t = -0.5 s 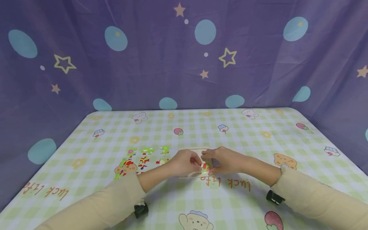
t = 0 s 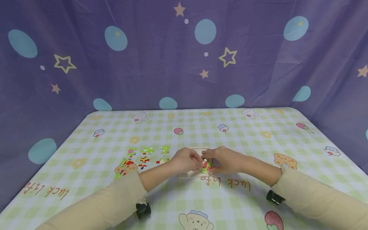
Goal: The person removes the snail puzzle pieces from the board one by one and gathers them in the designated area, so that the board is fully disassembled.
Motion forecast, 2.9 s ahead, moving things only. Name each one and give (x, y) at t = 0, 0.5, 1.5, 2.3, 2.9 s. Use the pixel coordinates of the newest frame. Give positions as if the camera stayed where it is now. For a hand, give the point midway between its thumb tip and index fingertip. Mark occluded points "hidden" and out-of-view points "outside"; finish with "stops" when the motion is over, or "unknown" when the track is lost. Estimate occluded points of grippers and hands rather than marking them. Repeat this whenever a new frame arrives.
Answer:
green and red puzzle piece: (205, 166) (205, 166) (187, 168) (158, 172) hidden
left hand: (198, 165) (200, 165) (182, 165) (153, 170) unknown

